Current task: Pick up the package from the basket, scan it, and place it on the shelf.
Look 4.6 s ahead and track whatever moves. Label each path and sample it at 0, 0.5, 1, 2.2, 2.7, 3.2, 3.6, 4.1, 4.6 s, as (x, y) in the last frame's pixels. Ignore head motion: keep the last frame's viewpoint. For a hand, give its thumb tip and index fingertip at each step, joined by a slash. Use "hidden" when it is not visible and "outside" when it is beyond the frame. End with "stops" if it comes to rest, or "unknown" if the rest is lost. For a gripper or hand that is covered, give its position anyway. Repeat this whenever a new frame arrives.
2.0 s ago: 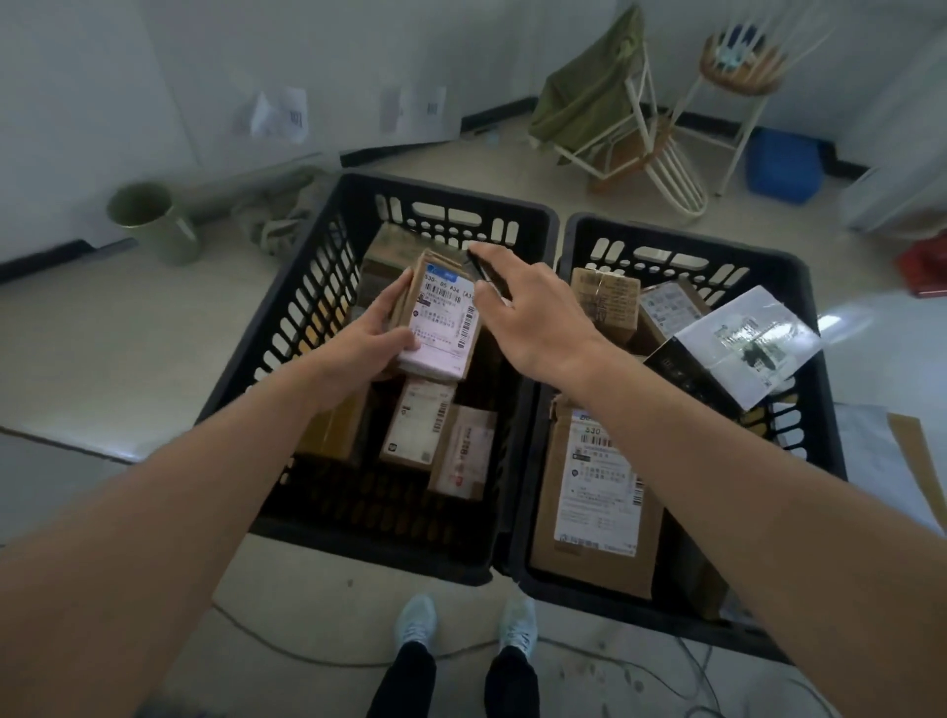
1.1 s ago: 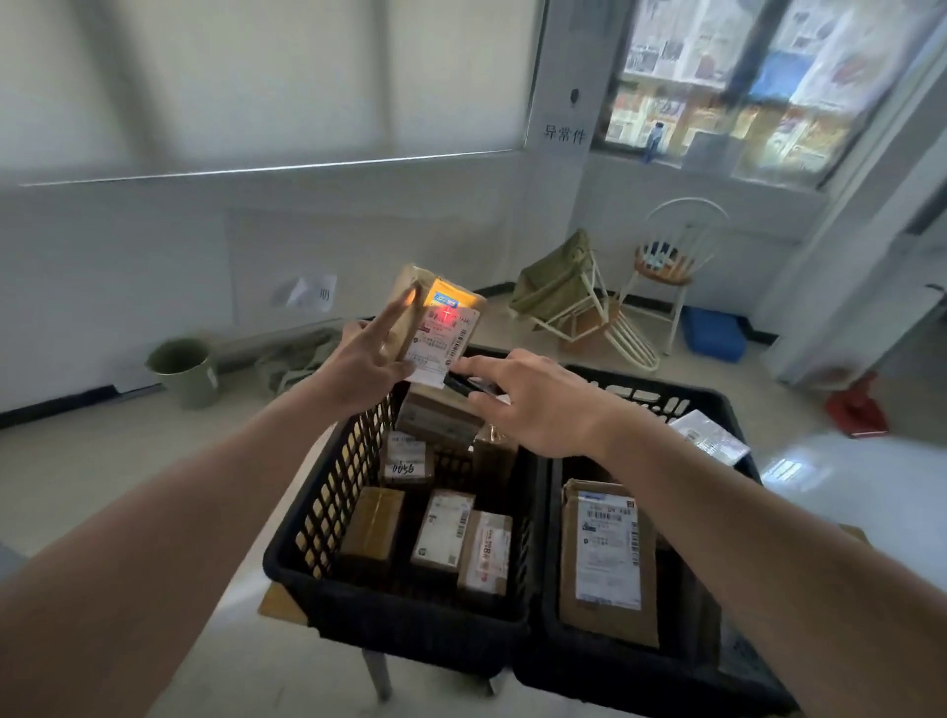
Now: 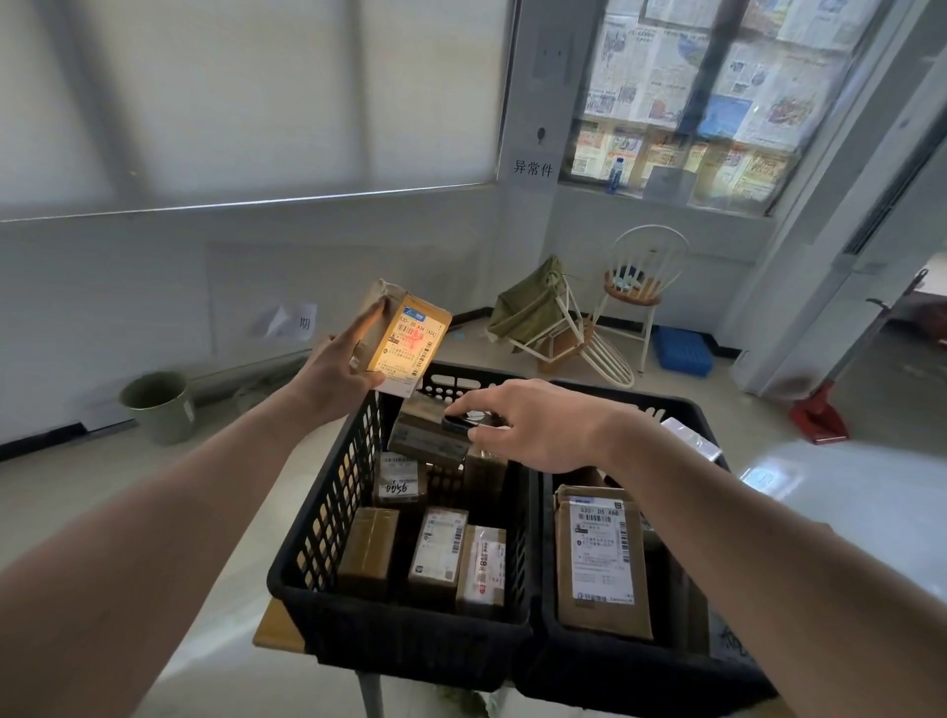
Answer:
small cardboard box with blue-topped label marked 0836: (401, 339) (412, 341) (409, 339) (426, 391) hidden hidden hidden hidden hidden
black handheld barcode scanner: (469, 422) (481, 418) (488, 422) (443, 287) hidden hidden hidden hidden hidden
left hand: (376, 379)/(385, 299) (388, 380)/(399, 297) (385, 377)/(398, 295) (389, 466)/(288, 322) unknown
right hand: (467, 427)/(443, 404) (481, 420)/(456, 399) (490, 426)/(462, 404) (457, 309)/(435, 250) unknown

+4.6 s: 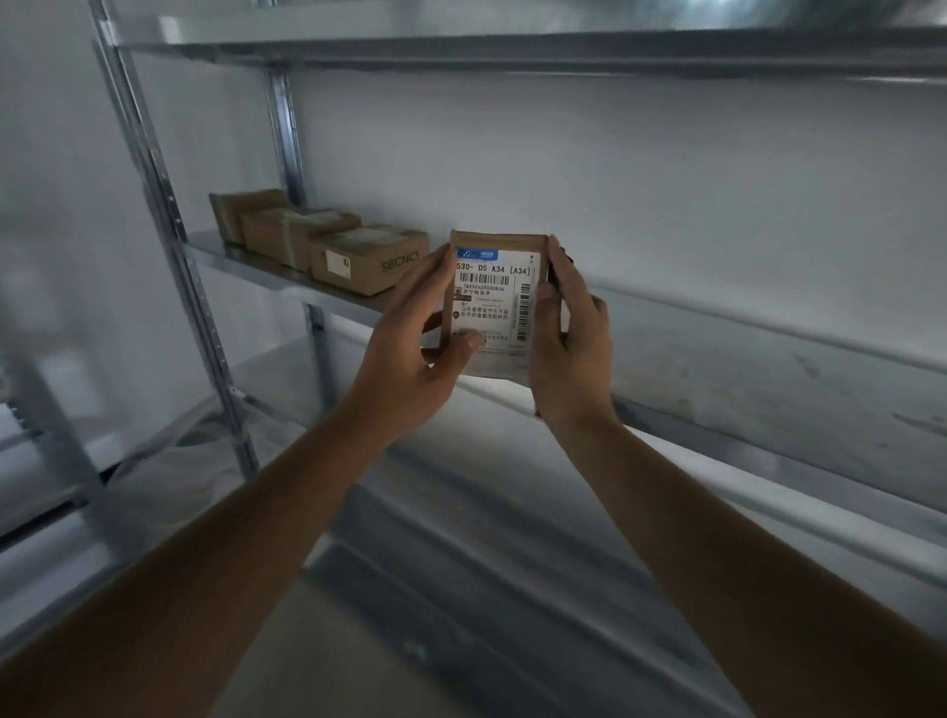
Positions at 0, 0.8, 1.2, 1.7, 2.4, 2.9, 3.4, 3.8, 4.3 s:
small cardboard box with blue-topped label marked 0836: (496, 306) (402, 243) (399, 250) (397, 261) (385, 257) (378, 252) hidden hidden hidden
black handheld barcode scanner: (555, 275) (443, 277) (449, 293) (447, 302) (459, 240) (487, 283) (707, 524) hidden hidden
left hand: (472, 330)/(453, 249) (393, 246)/(406, 217) (402, 239)/(415, 238) (407, 257)/(418, 251) (409, 256)/(415, 246) (437, 267)/(464, 233) (585, 474)/(652, 418) outside unknown
right hand: (556, 289)/(562, 242) (444, 234)/(437, 213) (450, 250)/(444, 242) (443, 261)/(442, 253) (450, 241)/(466, 223) (471, 295)/(494, 264) (660, 530)/(725, 480) outside unknown

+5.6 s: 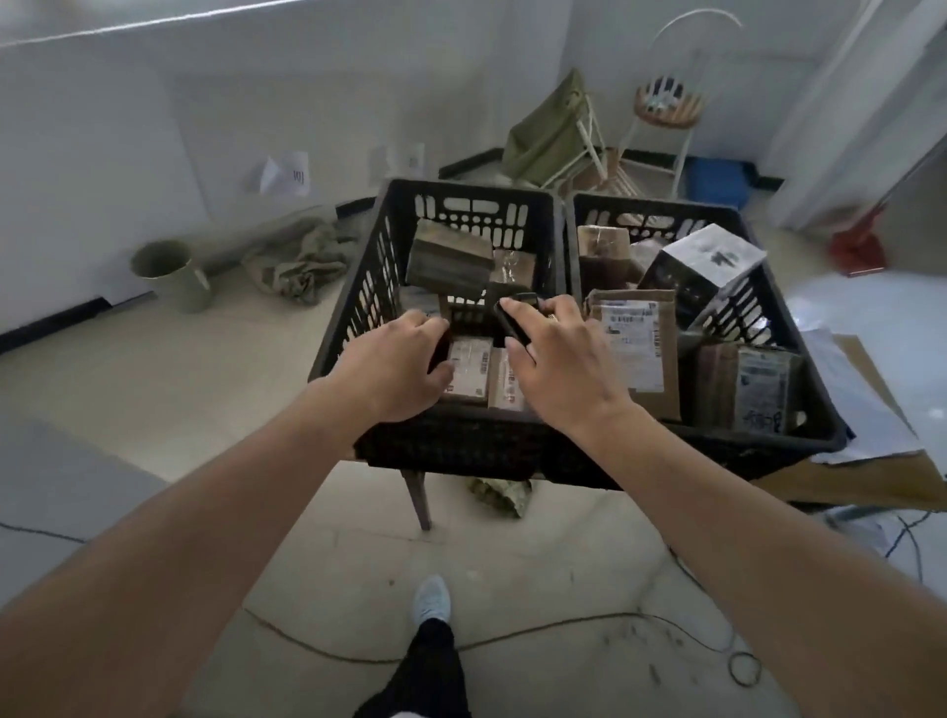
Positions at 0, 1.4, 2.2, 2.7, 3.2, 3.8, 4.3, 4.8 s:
small cardboard box with red-logo white label: (466, 370) (468, 376) (460, 331) (450, 271) (443, 230) (419, 188) (407, 176) (412, 153)
black handheld barcode scanner: (513, 314) (490, 290) (494, 278) (490, 271) (498, 280) (490, 265) (485, 251) (489, 207)
left hand: (456, 359)/(448, 318) (469, 385)/(457, 331) (460, 314)/(457, 292) (441, 262)/(451, 222) (431, 222)/(449, 179) (407, 177)/(432, 127) (391, 154)/(420, 110) (397, 133)/(418, 82)
right hand: (507, 337)/(508, 292) (485, 292)/(491, 274) (485, 278)/(491, 258) (482, 271)/(481, 250) (489, 284)/(479, 263) (486, 272)/(471, 257) (488, 258)/(468, 243) (489, 210)/(471, 186)

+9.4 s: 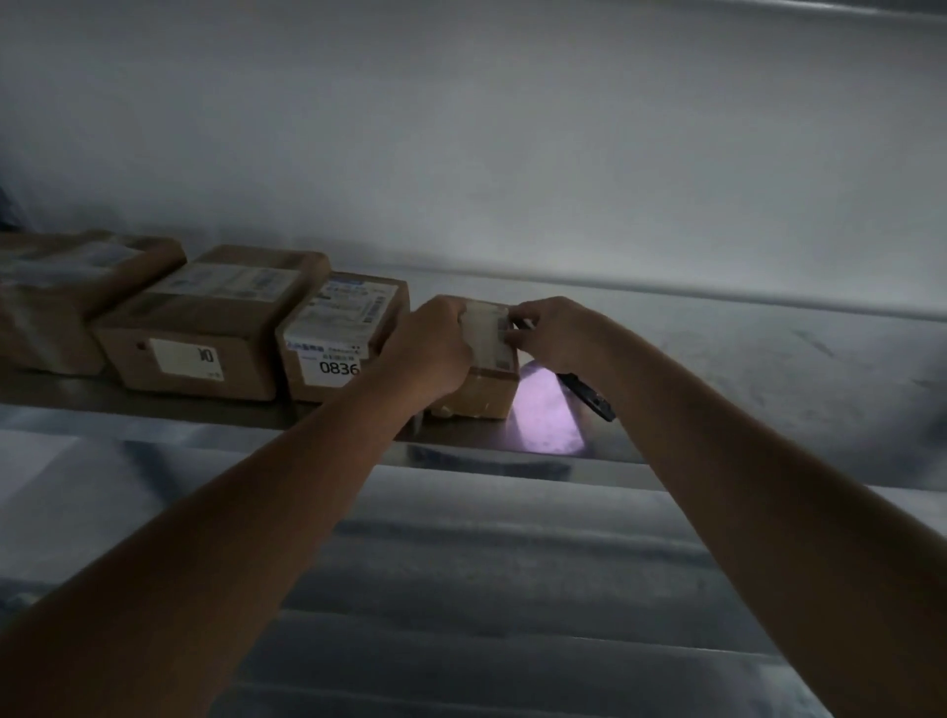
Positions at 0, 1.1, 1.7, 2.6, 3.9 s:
small cardboard box with red-logo white label: (479, 358) (455, 354) hidden hidden hidden
black handheld barcode scanner: (580, 388) (778, 409) outside hidden outside
left hand: (454, 330)/(463, 298) (704, 403)/(704, 331) outside outside outside
right hand: (510, 337)/(510, 331) (753, 425)/(762, 384) outside unknown

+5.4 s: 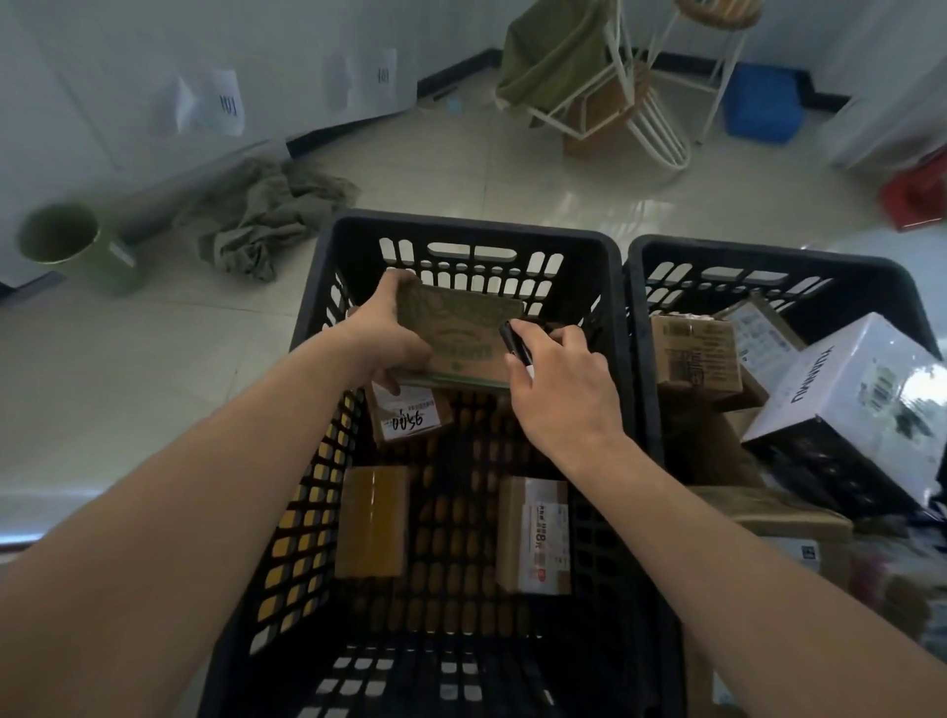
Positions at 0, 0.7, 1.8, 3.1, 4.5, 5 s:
flat cardboard box with green-printed tape: (459, 336) (454, 373) (459, 376) (460, 386) outside hidden
black handheld barcode scanner: (516, 343) (526, 351) (535, 369) (540, 480) outside hidden
left hand: (429, 361)/(427, 280) (416, 308)/(419, 330) (431, 399)/(423, 332) (396, 415)/(408, 311) unknown
right hand: (510, 353)/(519, 313) (517, 361)/(527, 318) (524, 384)/(539, 332) (529, 499)/(524, 414) outside/(778, 705) unknown

